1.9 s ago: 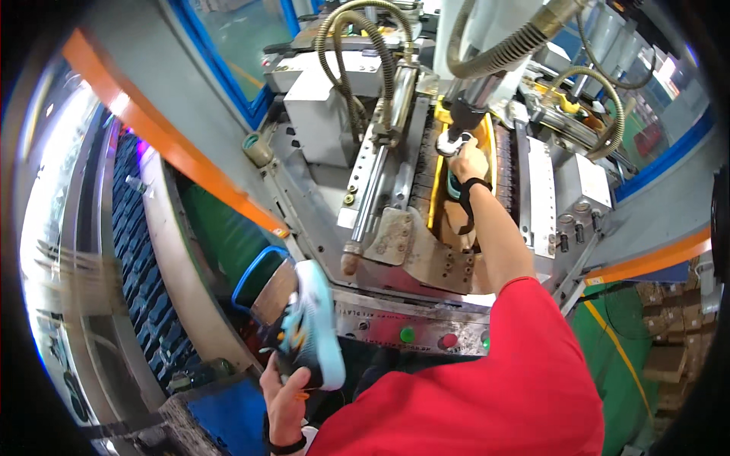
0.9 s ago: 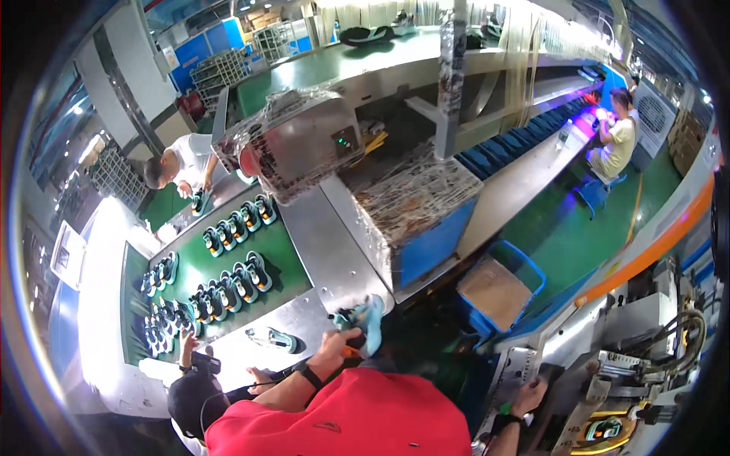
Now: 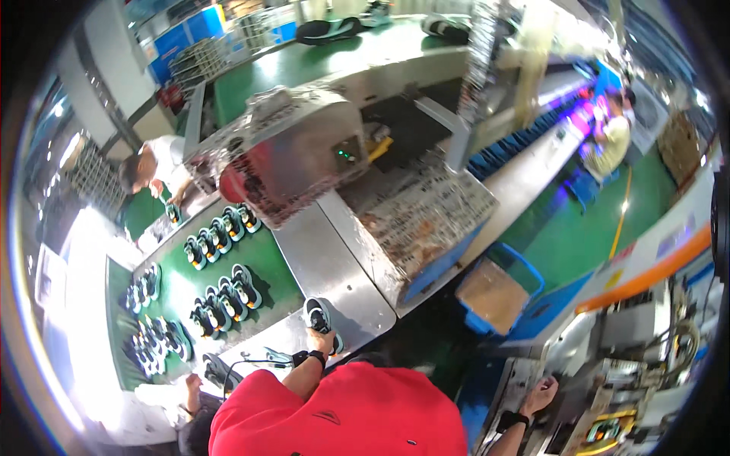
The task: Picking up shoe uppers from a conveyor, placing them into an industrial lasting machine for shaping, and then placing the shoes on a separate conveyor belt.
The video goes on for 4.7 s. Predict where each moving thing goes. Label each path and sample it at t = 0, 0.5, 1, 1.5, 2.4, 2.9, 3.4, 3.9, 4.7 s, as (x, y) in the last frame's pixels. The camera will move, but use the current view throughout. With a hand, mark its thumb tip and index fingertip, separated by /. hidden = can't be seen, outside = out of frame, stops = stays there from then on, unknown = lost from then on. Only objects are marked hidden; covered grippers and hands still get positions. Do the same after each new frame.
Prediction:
black and turquoise sneaker: (319, 323) (281, 289) (263, 272) (254, 279) stops
black and turquoise sneaker: hidden (379, 36) (297, 34) (287, 49) (570, 317) outside outside (595, 436) (597, 436)
black and turquoise sneaker: hidden hidden hidden hidden hidden outside (601, 428) (616, 414) (474, 382)
left hand: (334, 330)/(315, 325) (283, 293)/(275, 297) (280, 284)/(263, 284) (280, 284)/(262, 283) (530, 289)/(563, 316) outside/(581, 444) (586, 436)/(596, 421) (587, 398)/(584, 392) (451, 372)/(449, 374)
right hand: (547, 379)/(553, 377) (420, 45)/(406, 30) (289, 35)/(272, 25) (296, 56)/(301, 44) (627, 297)/(633, 276) outside unknown

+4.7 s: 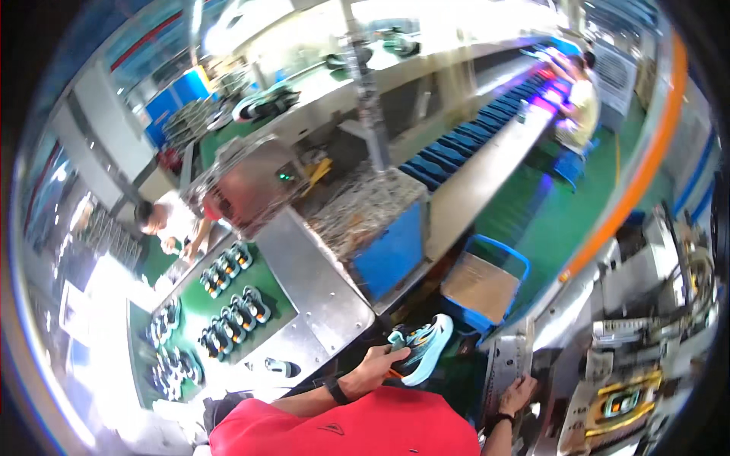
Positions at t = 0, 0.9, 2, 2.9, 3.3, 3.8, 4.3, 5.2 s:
black and turquoise sneaker: (420, 349) (249, 269) hidden hidden hidden hidden hidden (248, 251)
black and turquoise sneaker: (267, 105) (237, 120) (349, 154) outside hidden (624, 404) (628, 395) hidden
black and turquoise sneaker: hidden hidden hidden (620, 429) (628, 397) (590, 378) (494, 328) (290, 315)
left hand: (408, 348)/(412, 353) (261, 263)/(263, 266) (321, 193)/(372, 194) (608, 438)/(610, 422) (614, 411)/(621, 392) (569, 380)/(572, 371) (474, 338)/(475, 332) (293, 316)/(292, 317)
right hand: (520, 382)/(525, 376) (266, 107)/(242, 100) (356, 101)/(371, 96) outside unknown

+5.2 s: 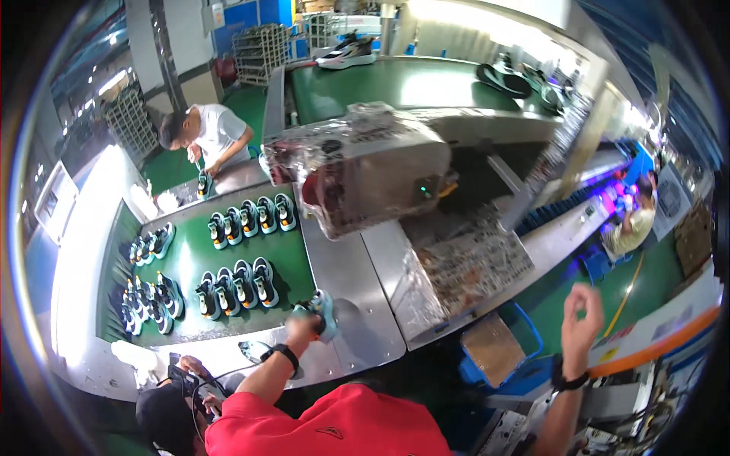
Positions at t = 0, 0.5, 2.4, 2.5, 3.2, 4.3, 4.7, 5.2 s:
black and turquoise sneaker: (316, 316) (282, 273) hidden hidden hidden (272, 277) stops
black and turquoise sneaker: hidden hidden hidden hidden outside (493, 432) (366, 343) (297, 226)
left hand: (318, 317)/(314, 316) (299, 289)/(280, 284) outside outside outside (458, 418)/(455, 418) (358, 344)/(357, 345) (303, 232)/(301, 236)
right hand: (570, 299)/(575, 289) (396, 40)/(360, 31) unknown

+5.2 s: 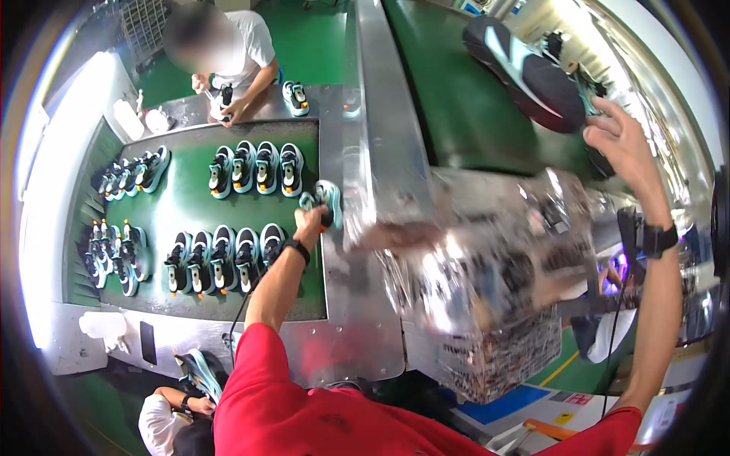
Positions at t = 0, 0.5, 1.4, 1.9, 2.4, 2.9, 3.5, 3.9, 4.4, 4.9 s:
black and turquoise sneaker: (324, 205) hidden hidden hidden hidden hidden hidden (307, 173) stops
black and turquoise sneaker: (527, 75) (510, 61) outside outside outside outside outside outside hidden hidden
black and turquoise sneaker: hidden hidden hidden outside outside outside outside (416, 443) (311, 284) (290, 250)
black and turquoise sneaker: hidden hidden hidden hidden hidden hidden hidden (577, 152) (577, 152) (545, 114)
left hand: (325, 204)/(320, 206) (364, 284)/(371, 277) outside outside outside outside outside (400, 428)/(396, 424) (308, 285)/(299, 279) (302, 271)/(282, 259)
right hand: (586, 132)/(591, 109) (542, 89)/(551, 63) outside outside unknown

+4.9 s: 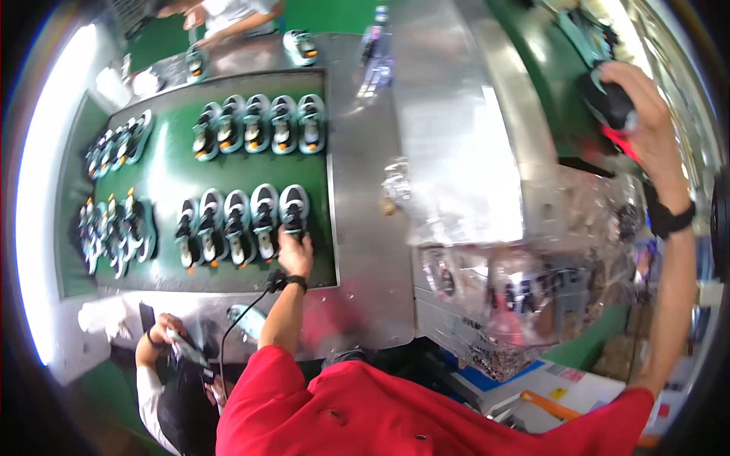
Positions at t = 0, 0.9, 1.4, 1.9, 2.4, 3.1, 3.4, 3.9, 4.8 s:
black and turquoise sneaker: (610, 106) (551, 428) outside outside outside outside outside hidden hidden
black and turquoise sneaker: hidden hidden outside outside outside outside outside (435, 426) (319, 117)
black and turquoise sneaker: hidden hidden hidden hidden hidden hidden hidden (652, 123) (589, 43)
left hand: (308, 235)/(285, 224) (538, 405)/(534, 403) outside outside outside (500, 434)/(502, 420) (467, 438)/(462, 429) (403, 389)/(399, 383) (324, 141)/(313, 126)
right hand: (623, 108)/(617, 76) (596, 427)/(600, 412) outside outside outside outside (454, 442)/(456, 441) (501, 424)/(503, 423) (606, 73)/(612, 67)

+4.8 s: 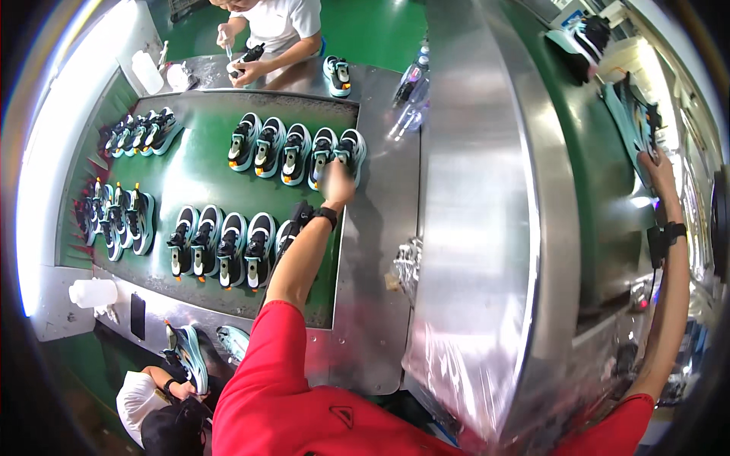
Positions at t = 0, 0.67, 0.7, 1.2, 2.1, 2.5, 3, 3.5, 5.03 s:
black and turquoise sneaker: (349, 157) hidden hidden hidden hidden hidden hidden hidden (345, 195)
black and turquoise sneaker: (633, 123) (690, 289) (695, 321) outside outside outside outside outside hidden
left hand: (350, 178)/(342, 160) (426, 401)/(425, 403) (441, 408)/(441, 411) outside outside outside outside outside outside
right hand: (643, 155)/(649, 146) (676, 290)/(692, 263) (671, 326)/(693, 292) outside outside outside outside outside unknown

